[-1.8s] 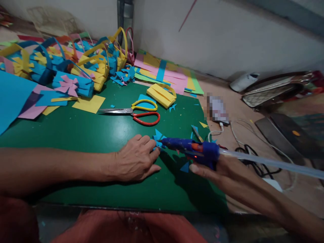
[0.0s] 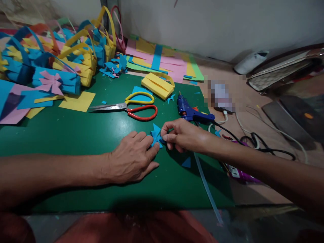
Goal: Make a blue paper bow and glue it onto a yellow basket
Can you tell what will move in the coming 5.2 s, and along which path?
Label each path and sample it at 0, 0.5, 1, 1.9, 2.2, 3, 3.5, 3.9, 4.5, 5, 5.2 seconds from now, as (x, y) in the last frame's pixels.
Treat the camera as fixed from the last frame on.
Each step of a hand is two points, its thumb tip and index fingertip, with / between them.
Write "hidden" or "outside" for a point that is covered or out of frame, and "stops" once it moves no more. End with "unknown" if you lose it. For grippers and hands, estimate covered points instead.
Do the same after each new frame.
left hand: (157, 161)/(157, 145) (157, 161)/(157, 145) (157, 162)/(157, 145) (156, 162)/(157, 145) (157, 162)/(157, 145) (157, 161)/(157, 145) (157, 162)/(159, 146) (157, 160)/(152, 150) (156, 160)/(151, 153) (156, 160)/(153, 151) (156, 161)/(157, 147)
right hand: (163, 138)/(163, 139) (162, 139)/(162, 140) (162, 141)/(164, 142) (165, 142)/(165, 144) (164, 140)/(166, 144) (163, 139)/(164, 141) (165, 136)/(165, 140) (164, 144)/(167, 151) (160, 144)/(165, 149) (163, 145)/(166, 149) (163, 145)/(166, 150)

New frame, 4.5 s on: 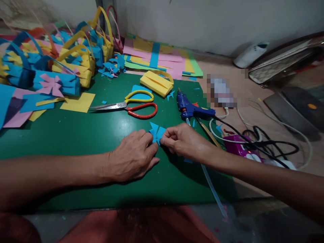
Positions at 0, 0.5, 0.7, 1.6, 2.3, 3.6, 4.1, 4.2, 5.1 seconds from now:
left hand: (158, 157)/(153, 150) (158, 157)/(154, 148) (158, 157)/(158, 144) stops
right hand: (161, 141)/(167, 146) (164, 142)/(168, 146) (164, 142)/(167, 146) (166, 141)/(169, 148) (166, 141)/(168, 148) (174, 150)/(163, 145) (185, 125)/(184, 125) (188, 124)/(187, 123) (172, 143)/(159, 139)

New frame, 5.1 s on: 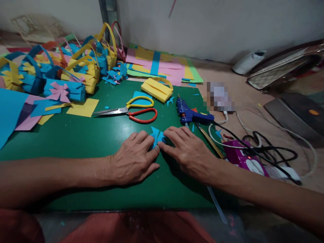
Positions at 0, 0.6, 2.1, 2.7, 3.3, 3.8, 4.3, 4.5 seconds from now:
blue paper bow: (157, 138) (160, 138) (168, 122) (167, 119) (160, 127) (164, 129) stops
left hand: (158, 165)/(157, 149) (158, 165)/(157, 149) (148, 130)/(137, 146) (170, 128)/(163, 123) (162, 119)/(153, 123) (165, 129)/(161, 133) (160, 130)/(157, 132) (161, 131)/(158, 132)
right hand: (171, 148)/(159, 143) (173, 131)/(174, 131) (172, 120)/(175, 102) (172, 120)/(176, 104) (162, 126)/(163, 112) (169, 121)/(172, 110) (175, 109)/(169, 113) (166, 121)/(168, 113)

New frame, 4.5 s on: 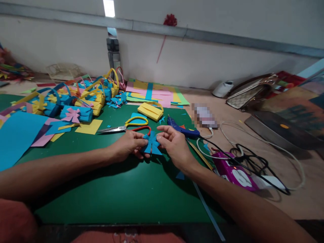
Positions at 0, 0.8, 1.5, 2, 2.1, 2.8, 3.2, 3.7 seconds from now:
blue hot glue gun: (177, 128) (173, 127) (197, 115) (182, 146) (179, 153) (174, 152) stops
blue paper bow: (152, 143) (149, 141) (148, 139) stops
left hand: (151, 143)/(150, 145) (150, 142)/(150, 143) (147, 142)/(152, 140) (147, 139)/(151, 137) (147, 139)/(150, 137) (145, 139)/(148, 136) stops
right hand: (155, 135)/(157, 129) (179, 131)/(175, 129) (187, 126)/(192, 133) unknown

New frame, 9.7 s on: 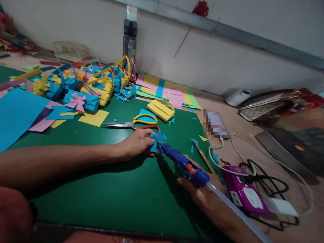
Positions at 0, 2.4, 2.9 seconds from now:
blue hot glue gun: (185, 166) (188, 166) (192, 155)
right hand: (180, 173)/(177, 153) (180, 172)/(178, 155) (184, 161)/(186, 145)

